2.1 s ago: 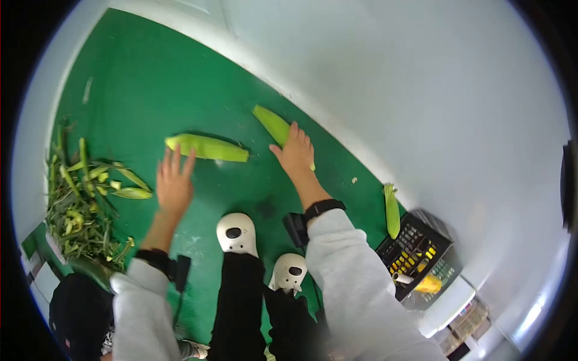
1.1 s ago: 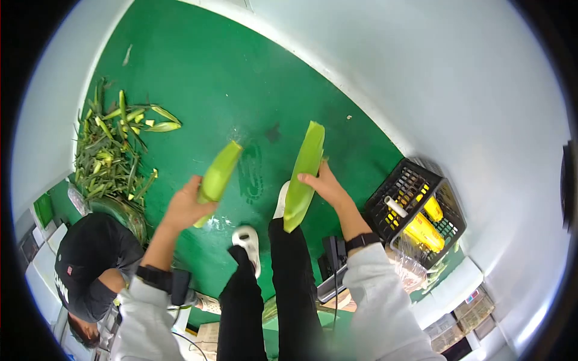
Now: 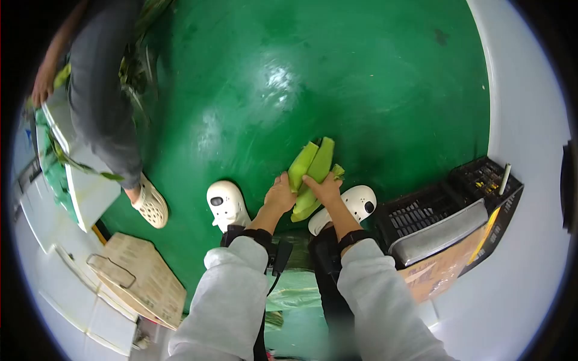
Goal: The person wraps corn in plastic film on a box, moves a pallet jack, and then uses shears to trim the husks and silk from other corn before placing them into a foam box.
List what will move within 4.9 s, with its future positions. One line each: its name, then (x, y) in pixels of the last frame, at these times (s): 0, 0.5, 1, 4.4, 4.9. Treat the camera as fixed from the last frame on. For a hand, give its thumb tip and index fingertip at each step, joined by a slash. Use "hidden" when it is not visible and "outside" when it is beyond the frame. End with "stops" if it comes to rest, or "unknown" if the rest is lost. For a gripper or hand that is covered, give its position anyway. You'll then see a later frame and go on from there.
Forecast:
trimmed green corn ear: (302, 165) (281, 177) stops
left hand: (297, 195)/(282, 173) (183, 302)/(179, 280) outside (114, 327)/(116, 326) (112, 341)/(111, 340)
right hand: (303, 180)/(325, 173) (374, 263)/(380, 235) (419, 324)/(427, 311) outside outside

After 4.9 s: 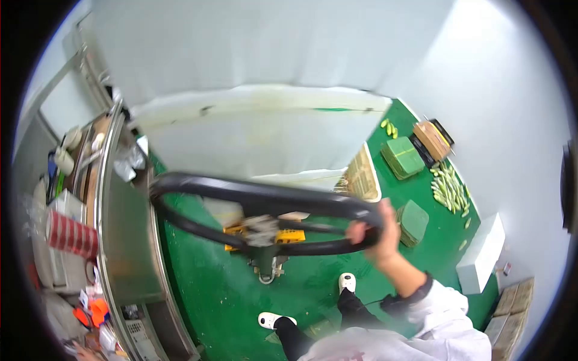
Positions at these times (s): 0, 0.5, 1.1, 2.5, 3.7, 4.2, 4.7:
red-handled pruning shears: hidden (342, 314) (443, 151) (384, 59) (330, 128) (335, 155) (332, 159)
beige plastic basket: (361, 179) (361, 179) (361, 179) (361, 179) (333, 170) (340, 197) (323, 194)
left hand: (86, 342)/(85, 343) (348, 316)/(342, 321) (449, 156)/(446, 156) (386, 60)/(387, 61) (328, 128)/(326, 130) (338, 153)/(332, 155) (335, 159)/(330, 159)
right hand: (389, 203)/(355, 224) (428, 245)/(420, 248) (451, 162)/(449, 161) (394, 64)/(395, 65) (340, 96)/(340, 96) (322, 102)/(321, 102) (328, 85)/(325, 86)

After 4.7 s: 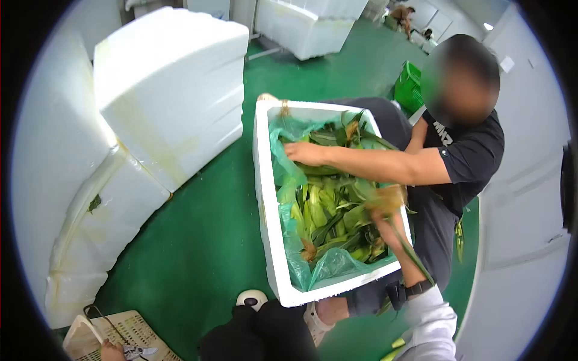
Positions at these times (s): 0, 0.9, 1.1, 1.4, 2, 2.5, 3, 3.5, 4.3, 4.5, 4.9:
red-handled pruning shears: (134, 352) (217, 279) (197, 270) (171, 265) (188, 284) (192, 274) (162, 278) (204, 288) (190, 296) (190, 293) (191, 274)
beige plastic basket: (117, 339) (112, 360) stops
corn ear in green husk: (375, 206) (270, 265) (225, 245) (221, 249) (255, 254) (213, 279) (227, 266) (237, 255) (215, 285) (230, 299) (226, 305)
left hand: (134, 358)/(126, 348) (249, 322)/(235, 293) (214, 300)/(194, 281) (191, 286)/(187, 271) (194, 292)/(191, 274) (186, 286)/(190, 273) (176, 293)/(178, 273) (209, 295)/(213, 282) (189, 309)/(192, 285) (189, 309)/(191, 289) (199, 287)/(197, 270)
right hand: (380, 205)/(372, 199) (345, 245)/(309, 223) (230, 252)/(226, 244) (229, 239)/(220, 233) (237, 261)/(248, 244) (211, 304)/(202, 283) (219, 273)/(224, 258) (223, 255)/(241, 242) (228, 308)/(227, 281) (231, 312)/(229, 285) (222, 305)/(222, 293)

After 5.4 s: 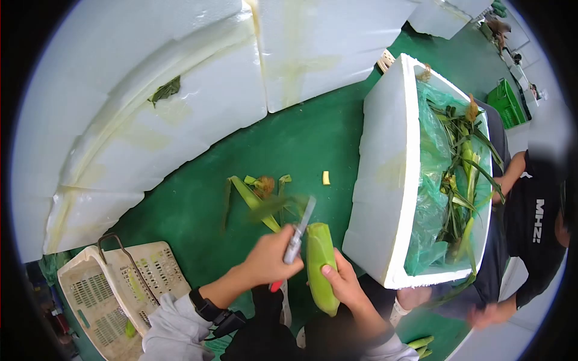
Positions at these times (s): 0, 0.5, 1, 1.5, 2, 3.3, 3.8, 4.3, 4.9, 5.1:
red-handled pruning shears: (294, 243) (297, 253) (291, 249) (288, 256) (283, 251) (284, 244) (426, 214) (306, 222) (425, 266) (507, 331)
corn ear in green husk: (322, 268) (321, 253) (320, 247) (321, 257) (313, 249) hidden hidden hidden hidden hidden
left hand: (295, 261)/(298, 226) (310, 275)/(305, 238) (310, 276)/(303, 233) (305, 277)/(308, 233) (301, 284)/(303, 226) (289, 269)/(297, 220) (418, 232)/(424, 195) (312, 237)/(312, 215) (430, 307)/(428, 265) (500, 356)/(511, 306)
right hand: (321, 268)/(317, 255) (327, 253)/(350, 243) (339, 250)/(357, 258) (349, 253)/(352, 276) (358, 258)/(343, 278) (449, 274)/(456, 259) (368, 314)/(363, 310) (394, 184)/(401, 179) (523, 314)/(529, 312) unknown

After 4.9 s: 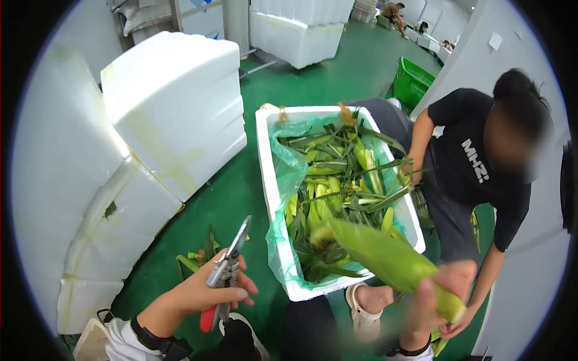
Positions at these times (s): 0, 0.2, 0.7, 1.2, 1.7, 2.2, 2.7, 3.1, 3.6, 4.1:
red-handled pruning shears: (225, 269) (257, 306) (260, 331) (255, 357) (240, 336) (243, 358) (240, 351) outside (254, 354) (262, 349)
corn ear in green husk: (390, 262) (405, 254) (298, 292) (300, 299) (270, 310) (276, 328) (296, 331) (283, 299) (302, 341) (294, 346)
left hand: (245, 297)/(241, 269) (295, 340)/(288, 286) (284, 349)/(259, 324) outside/(268, 344) (255, 355)/(238, 333) outside/(253, 347) outside/(252, 337) outside/(252, 345) outside/(259, 343) (273, 360)/(258, 328)
right hand: (421, 283)/(438, 276) (440, 342)/(473, 322) (287, 304)/(286, 280) (297, 301)/(311, 273) (262, 312)/(284, 289) (295, 306)/(270, 298) (316, 311)/(281, 306) (292, 327)/(306, 293) (311, 350)/(300, 329) (286, 339)/(289, 318)

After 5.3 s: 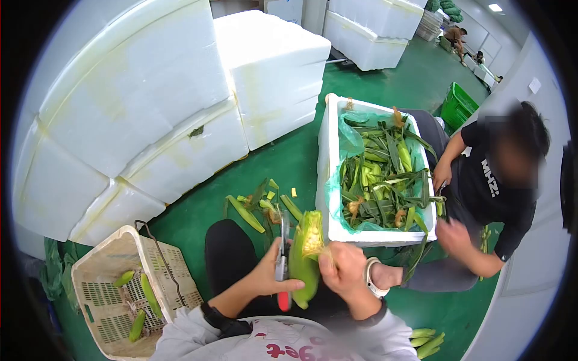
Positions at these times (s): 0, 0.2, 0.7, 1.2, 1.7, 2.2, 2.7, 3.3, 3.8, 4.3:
red-handled pruning shears: (282, 262) (276, 261) (310, 274) (310, 260) (275, 264) (259, 262) (306, 256) (264, 250) (310, 270) (295, 241)
corn ear in green husk: (306, 259) (300, 256) (340, 273) (382, 348) hidden hidden hidden hidden hidden hidden
corn ear in green husk: hidden hidden hidden (403, 211) (389, 208) (407, 162) (351, 233) (359, 227) (353, 236) (347, 232)
left hand: (302, 283)/(293, 243) (293, 284)/(297, 240) (324, 302)/(323, 262) (319, 277)/(318, 256) (284, 282)/(281, 251) (276, 276)/(269, 253) (324, 270)/(325, 246) (278, 257)/(274, 244) (316, 270)/(318, 261) (309, 248)/(295, 230)
right hand: (316, 256)/(331, 263) (304, 284)/(311, 286) (357, 282)/(352, 235) (387, 336)/(388, 335) (370, 206)/(368, 199) (414, 161)/(411, 155) (386, 211)/(372, 202) (362, 222)/(357, 214) (337, 234)/(350, 220) (342, 229)/(340, 223)

